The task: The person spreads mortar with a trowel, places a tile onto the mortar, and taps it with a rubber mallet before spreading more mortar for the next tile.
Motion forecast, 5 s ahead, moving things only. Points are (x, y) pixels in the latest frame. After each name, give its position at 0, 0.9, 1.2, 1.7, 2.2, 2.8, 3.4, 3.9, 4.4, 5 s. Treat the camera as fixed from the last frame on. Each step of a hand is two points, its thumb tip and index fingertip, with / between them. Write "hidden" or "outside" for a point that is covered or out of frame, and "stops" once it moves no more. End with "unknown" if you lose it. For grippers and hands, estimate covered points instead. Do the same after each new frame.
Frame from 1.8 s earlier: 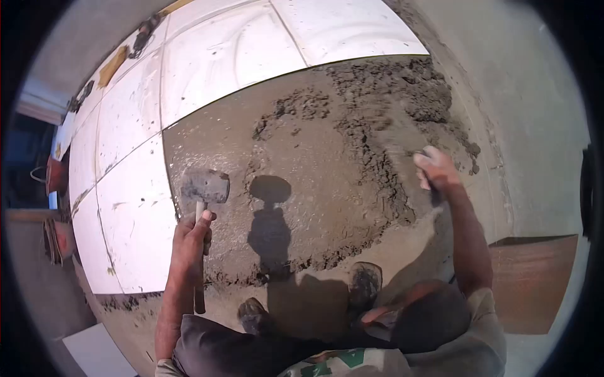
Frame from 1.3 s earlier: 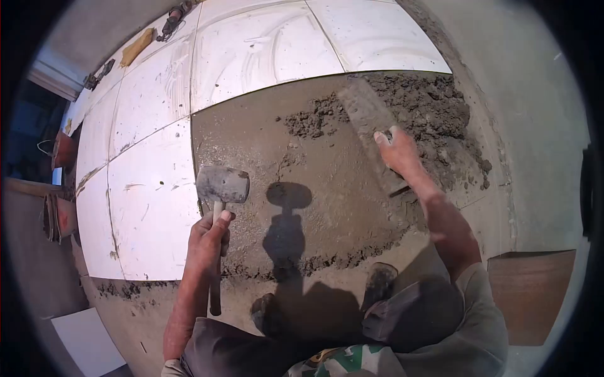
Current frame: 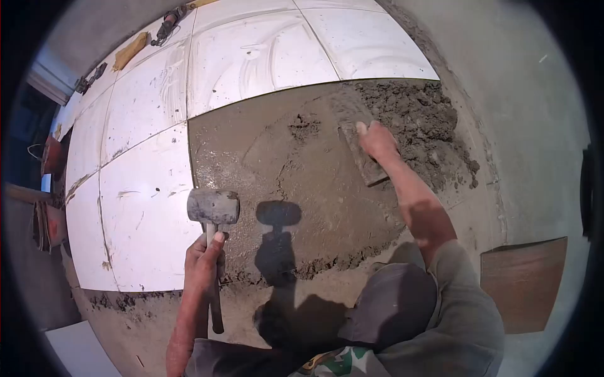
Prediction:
rubber mallet: (212, 210) (209, 220) (209, 224) (205, 228) (196, 231) (193, 238) (206, 230) (255, 207) (236, 211) (190, 229)
rectangular mortar trowel: (359, 135) (315, 141) (279, 159) (332, 137) (251, 173) (351, 149) (337, 233) (462, 226) (444, 211) (386, 238)
right hand: (360, 125)/(372, 132) (312, 125)/(321, 140) (278, 150)/(293, 162) (333, 123)/(336, 139) (253, 168)/(269, 168) (350, 138)/(356, 154) (349, 236)/(358, 228) (463, 224)/(466, 228) (450, 208)/(451, 209) (393, 237)/(401, 235)

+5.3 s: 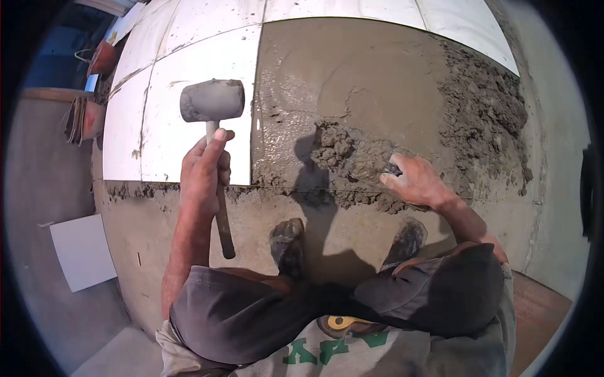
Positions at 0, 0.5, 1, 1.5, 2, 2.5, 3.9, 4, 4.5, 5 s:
rubber mallet: (212, 106) (208, 113) (215, 109) (220, 109) (222, 113) (225, 112) (218, 119) (217, 121) (218, 121) (222, 120)
rectangular mortar trowel: (379, 168) (361, 133) (329, 177) (320, 155) (322, 141) (312, 160) (312, 112) (312, 109) (307, 151) (313, 166)
left hand: (222, 131)/(231, 138) (217, 136)/(229, 145) (223, 132)/(234, 141) (227, 133)/(237, 142) (228, 138)/(239, 146) (231, 134)/(239, 147) (225, 142)/(226, 161) (225, 143)/(226, 162) (223, 143)/(233, 152) (227, 144)/(237, 153)
right hand: (385, 177)/(398, 171) (368, 143)/(385, 141) (331, 174)/(346, 167) (324, 157)/(340, 144) (321, 131)/(337, 127) (317, 164)/(332, 151) (318, 118)/(337, 112) (318, 107)/(336, 101) (306, 143)/(322, 134) (313, 171)/(328, 159)

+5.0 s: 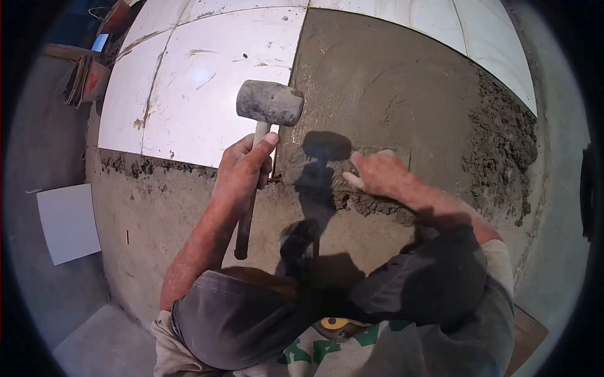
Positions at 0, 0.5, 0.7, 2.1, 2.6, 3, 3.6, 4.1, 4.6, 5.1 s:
rubber mallet: (269, 107) (264, 109) (272, 109) (298, 89) (343, 88) (400, 97) (372, 99) (372, 94) (372, 96) (387, 102)
rectangular mortar trowel: (347, 172) (358, 167) (367, 150) (432, 160) (517, 241) (503, 258) (531, 234) (524, 219) (539, 210) (556, 197)
left hand: (274, 137)/(277, 146) (272, 136)/(274, 150) (277, 136)/(280, 149) (303, 113)/(306, 125) (343, 117)/(338, 123) (391, 121)/(370, 131) (368, 119)/(344, 125) (372, 111)/(345, 117) (371, 115)/(344, 118) (390, 121)/(353, 119)
right hand: (348, 177)/(364, 166) (365, 165)/(383, 159) (371, 162)/(387, 155) (428, 158)/(428, 166) (513, 252)/(513, 254) (503, 263)/(502, 267) (522, 231)/(525, 235) (523, 214)/(523, 221) (528, 214)/(530, 221) (547, 201)/(543, 206)

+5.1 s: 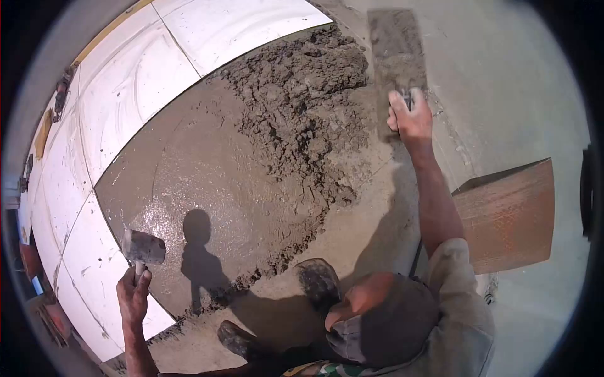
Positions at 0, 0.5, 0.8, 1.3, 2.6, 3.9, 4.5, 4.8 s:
rubber mallet: (144, 250) (150, 247) (148, 245) (151, 246) (164, 239) stops
rectangular mortar trowel: (398, 75) (382, 123) (382, 130) (395, 122) (385, 132) (358, 132) (382, 133) (388, 126)
left hand: (148, 271)/(145, 280) (152, 270)/(148, 275) (150, 269)/(145, 274) (152, 271)/(147, 273) (164, 265)/(158, 268) stops
right hand: (388, 98)/(394, 105) (372, 139)/(386, 136) (370, 158)/(381, 151) (375, 147)/(389, 146) (368, 155)/(382, 146) (348, 154)/(364, 149) (369, 141)/(383, 137) (373, 142)/(387, 141)

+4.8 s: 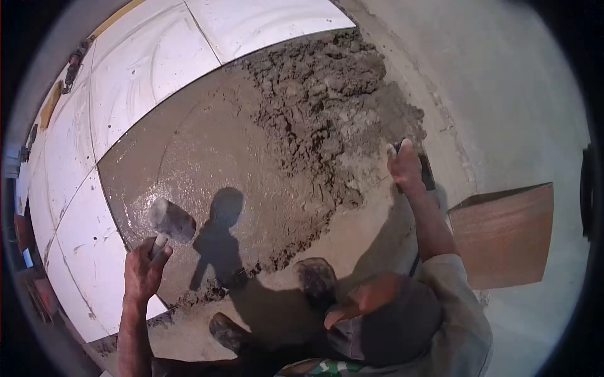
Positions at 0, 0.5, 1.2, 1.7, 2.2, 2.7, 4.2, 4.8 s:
rubber mallet: (172, 222) (165, 229) (156, 234) (157, 230) (146, 240) (130, 255) (136, 252) (128, 267)
rectangular mortar trowel: (402, 135) (416, 176) (395, 186) (371, 157) (376, 217) (352, 204) (290, 226) (276, 202)
left hand: (168, 249)/(159, 250) (163, 256)/(155, 257) (156, 259)/(148, 262) (158, 259)/(148, 261) (150, 267)/(145, 273) (135, 279)/(134, 289) (140, 280)/(138, 284) (134, 290)/(134, 299)
right hand: (386, 149)/(399, 149) (417, 172)/(427, 177) (400, 181)/(406, 191) (373, 148)/(377, 162) (380, 221)/(391, 219) (363, 229)/(376, 219) (301, 236)/(314, 222) (282, 209)/(296, 213)

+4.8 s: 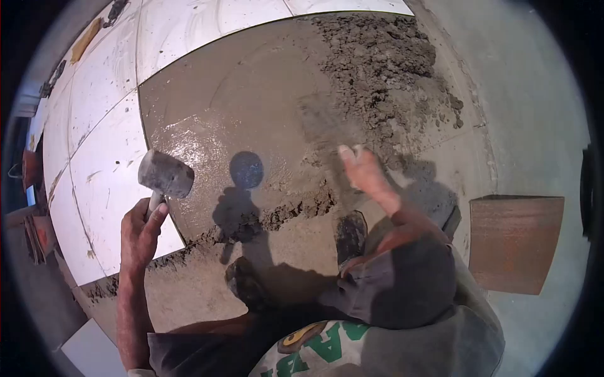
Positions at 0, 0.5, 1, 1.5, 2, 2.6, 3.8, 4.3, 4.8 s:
rubber mallet: (165, 177) (172, 173) (188, 159) (193, 153) (205, 153) (205, 150) (177, 171) (170, 179) (153, 185)
rectangular mortar trowel: (335, 143) (313, 135) (403, 125) (426, 123) (422, 127) (391, 111) (316, 66) (283, 76) (223, 101)
left hand: (166, 203)/(159, 219) (171, 200)/(163, 207) (185, 185)/(174, 196) (193, 179)/(181, 188) (202, 177)/(186, 190) (201, 176)/(186, 185) (174, 197)/(163, 203) (167, 204)/(159, 208) (151, 208)/(146, 217)
right hand: (342, 149)/(349, 159) (322, 147)/(342, 139) (408, 130)/(419, 140) (428, 129)/(442, 131) (424, 126)/(432, 137) (402, 101)/(404, 115) (317, 59)/(335, 63) (282, 59)/(298, 74) (217, 93)/(239, 99)

